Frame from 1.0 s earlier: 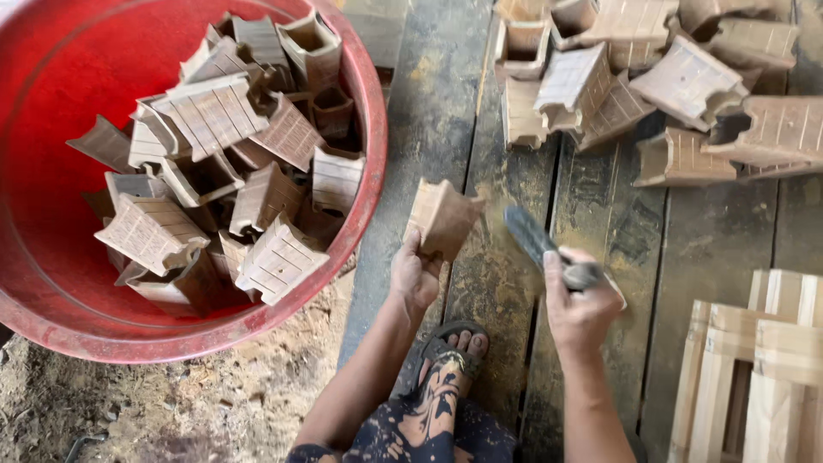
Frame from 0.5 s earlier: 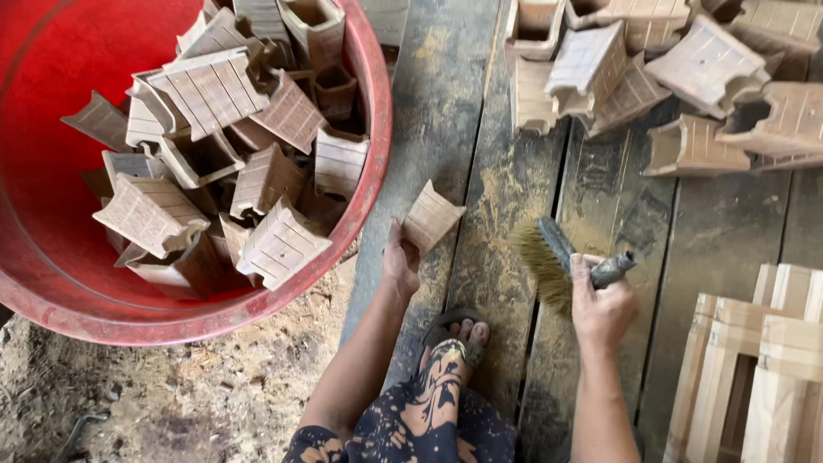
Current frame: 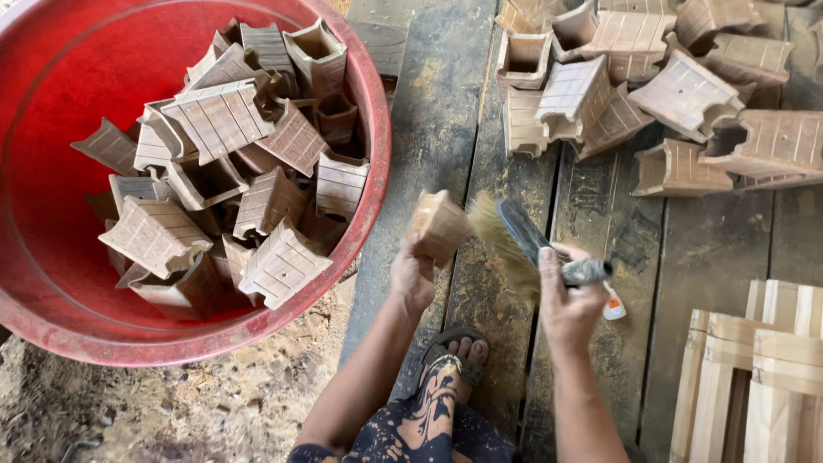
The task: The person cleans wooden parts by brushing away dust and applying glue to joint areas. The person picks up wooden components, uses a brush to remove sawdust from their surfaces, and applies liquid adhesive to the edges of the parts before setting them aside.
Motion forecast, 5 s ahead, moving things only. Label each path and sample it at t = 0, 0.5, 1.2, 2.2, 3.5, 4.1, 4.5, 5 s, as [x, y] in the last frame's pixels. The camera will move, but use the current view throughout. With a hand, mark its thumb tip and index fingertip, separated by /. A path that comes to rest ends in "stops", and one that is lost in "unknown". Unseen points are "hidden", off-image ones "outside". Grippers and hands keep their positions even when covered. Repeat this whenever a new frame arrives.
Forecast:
hollow grooved wooden box: [438, 226] [441, 215] [432, 228] [427, 225] [448, 259] [445, 243] [413, 259] [428, 256]
hand brush with gray handle: [530, 244] [519, 271] [537, 253] [500, 271] [568, 270] [493, 251] [475, 257] [457, 242]
left hand: [412, 235]/[423, 233] [414, 230]/[425, 227] [434, 221]/[447, 224] [435, 230]/[440, 224] [433, 268]/[433, 267] [441, 279]/[408, 217] [415, 287]/[384, 237] [414, 271]/[406, 231]
right hand: [539, 254]/[544, 254] [533, 282]/[543, 282] [552, 261]/[558, 266] [516, 279]/[514, 288] [575, 272]/[597, 295] [501, 253]/[506, 258] [486, 257]/[494, 274] [467, 243]/[474, 248]

